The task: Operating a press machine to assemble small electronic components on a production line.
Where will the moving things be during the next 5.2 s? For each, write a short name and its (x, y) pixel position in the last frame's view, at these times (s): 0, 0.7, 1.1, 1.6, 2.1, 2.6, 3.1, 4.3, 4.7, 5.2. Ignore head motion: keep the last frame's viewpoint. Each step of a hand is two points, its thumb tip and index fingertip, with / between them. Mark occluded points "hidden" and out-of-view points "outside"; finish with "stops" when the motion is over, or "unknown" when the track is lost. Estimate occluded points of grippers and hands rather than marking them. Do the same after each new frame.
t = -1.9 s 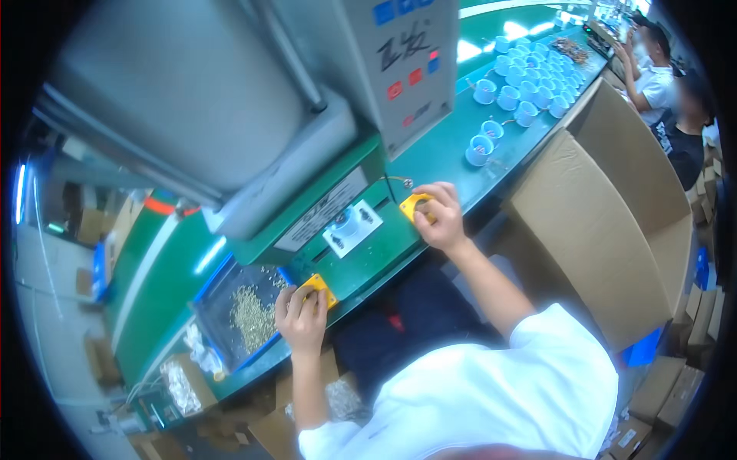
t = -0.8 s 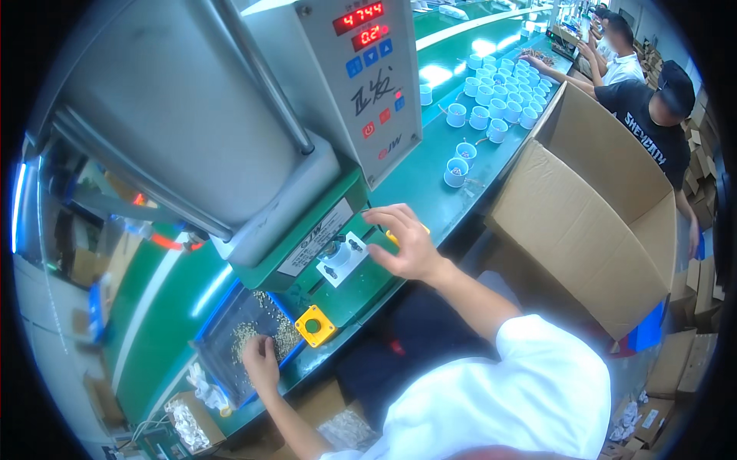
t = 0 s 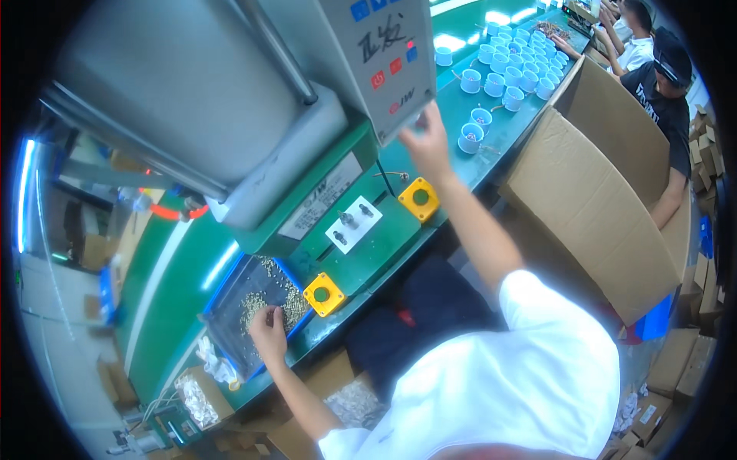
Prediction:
light blue plastic cup housing with wire: (470, 138) (467, 144) (345, 214) (340, 222) stops
left hand: (277, 312)/(275, 312) (274, 312)/(269, 312) (278, 313)/(275, 314) (278, 314)/(275, 314) (332, 303)/(329, 299) (318, 295)/(315, 291) (311, 275)/(306, 272) (324, 208)/(313, 203) (325, 202)/(316, 196) (320, 283)/(313, 277)
right hand: (381, 133)/(392, 100) (471, 154)/(472, 143) (352, 233)/(354, 187) (344, 237)/(344, 194) (428, 201)/(427, 199) (419, 197)/(417, 182) (413, 196)/(413, 192) (415, 189)/(408, 186) (419, 186)/(412, 182) (420, 199)/(417, 193)

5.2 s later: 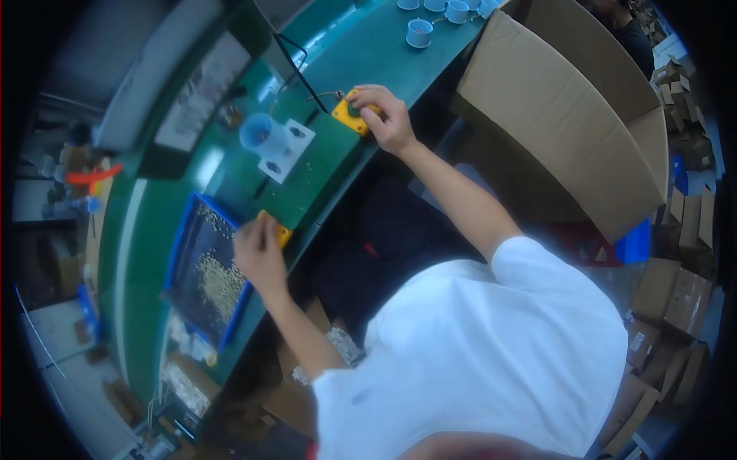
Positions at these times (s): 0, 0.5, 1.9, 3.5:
left hand: (266, 221)/(258, 217) (275, 250)/(270, 248) (369, 325)/(362, 318) (359, 346)/(355, 341)
right hand: (362, 111)/(358, 106) (368, 135)/(365, 122) (288, 146)/(284, 113) (323, 30)/(333, 4)

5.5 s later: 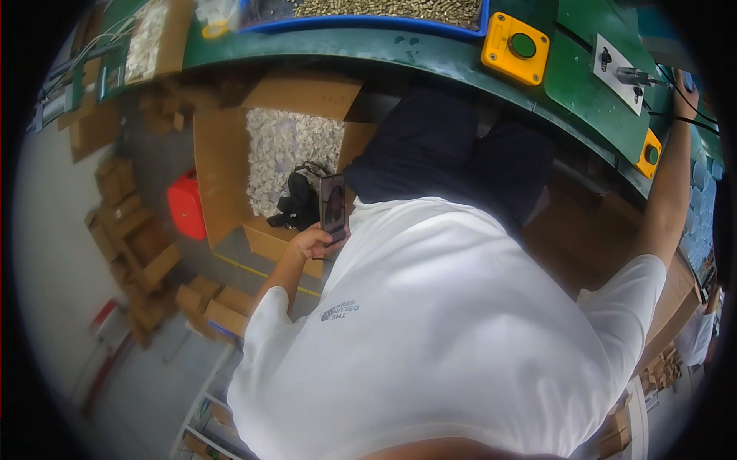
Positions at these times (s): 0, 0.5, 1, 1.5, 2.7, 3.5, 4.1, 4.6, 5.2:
light blue plastic cup housing with wire: (682, 192) (682, 192) (682, 192) (682, 192) (696, 196) (670, 87) (668, 96) stops
smartphone: (333, 208) (326, 203) (345, 197) hidden hidden hidden hidden hidden hidden
left hand: (330, 241)/(341, 224) (318, 233)/(338, 214) (354, 208)/(358, 175) (357, 158)/(351, 143) (368, 172)/(364, 144) (361, 168)/(364, 162) (354, 157)/(365, 143) (483, 63)/(497, 36) outside

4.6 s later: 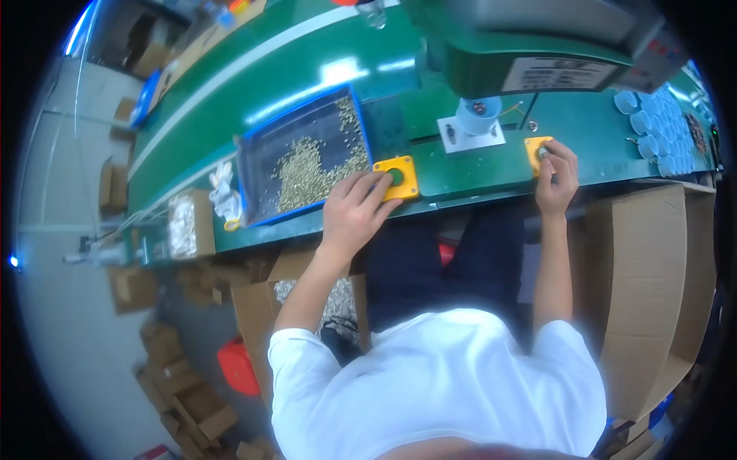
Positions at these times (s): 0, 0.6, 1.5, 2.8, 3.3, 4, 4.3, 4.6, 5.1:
left hand: (390, 200)/(385, 179) (310, 127)/(307, 122) (317, 122)/(314, 124) (463, 106)/(450, 95) (464, 104)/(455, 93) (402, 134)/(398, 120) (371, 188)/(368, 180) (383, 189)/(377, 178) (323, 178)/(323, 174)
right hand: (545, 155)/(542, 152) (551, 157)/(545, 148) (549, 159)/(545, 151) (540, 158)/(539, 151) (539, 155)/(540, 149) (531, 159)/(535, 154) (530, 160)/(533, 149) (546, 162)/(542, 156) (544, 161)/(545, 154)

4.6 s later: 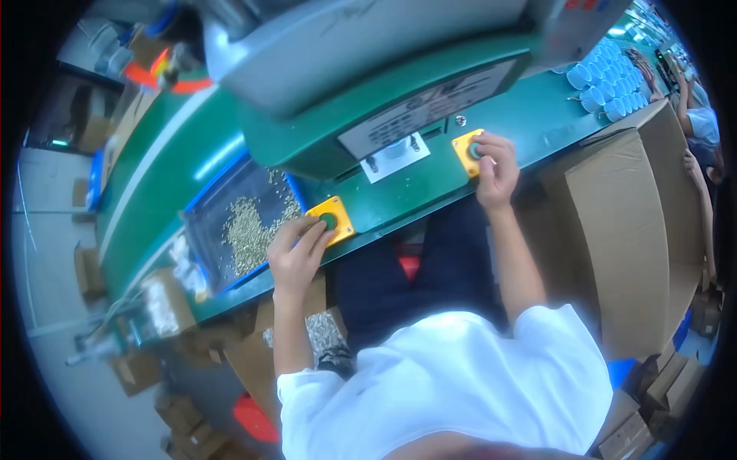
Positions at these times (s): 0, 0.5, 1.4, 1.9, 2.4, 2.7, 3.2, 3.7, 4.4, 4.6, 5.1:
light blue plastic cup housing with wire: (391, 149) (391, 149) (391, 149) (391, 149) (391, 149) (391, 149) (391, 149) (391, 149) (391, 149) (391, 149) (388, 129)
left hand: (323, 231)/(315, 223) (268, 233)/(267, 228) (365, 129)/(349, 121) (367, 132)/(356, 124) (366, 133)/(354, 126) (320, 200)/(313, 188) (320, 225)/(313, 221) (259, 250)/(255, 243) (260, 229)/(258, 227) stops
right hand: (482, 155)/(477, 150) (480, 155)/(479, 148) (476, 155)/(473, 148) (472, 157)/(471, 151) (471, 157)/(469, 150) (473, 158)/(473, 150) (465, 160)/(468, 154) (476, 160)/(477, 148) (489, 146)/(485, 134) (474, 151)/(475, 132) (391, 148)/(406, 102)

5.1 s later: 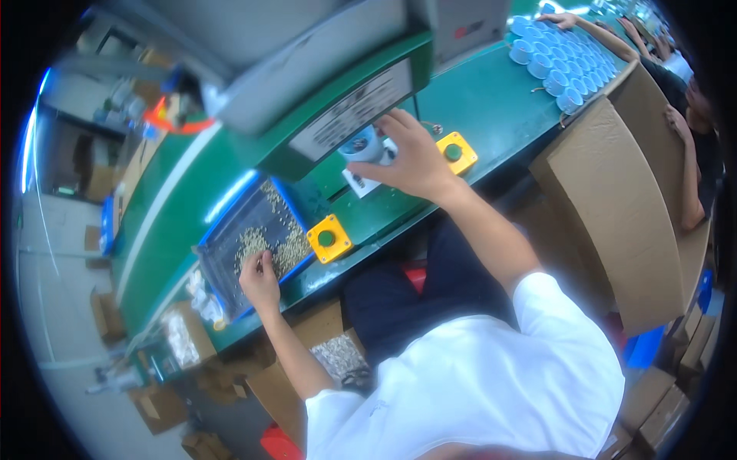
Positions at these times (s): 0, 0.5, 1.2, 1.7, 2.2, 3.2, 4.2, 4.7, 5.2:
light blue plastic cup housing with wire: (521, 52) (521, 52) (496, 56) (372, 150) (367, 147) (360, 149) stops
left hand: (266, 253)/(262, 252) (264, 252)/(261, 252) (262, 254)/(259, 254) (262, 255)/(260, 255) (262, 254)/(260, 255) (317, 249)/(318, 246) (334, 206)/(330, 199) (317, 161)/(312, 157) (356, 149)/(343, 142)
right hand: (371, 163)/(377, 119) (415, 46)/(429, 28) (499, 66)/(501, 58) (362, 173)/(380, 126) (357, 164)/(369, 124) (455, 151)/(454, 149) (454, 139)/(450, 131) (458, 136)/(452, 127) (452, 142)/(448, 132)

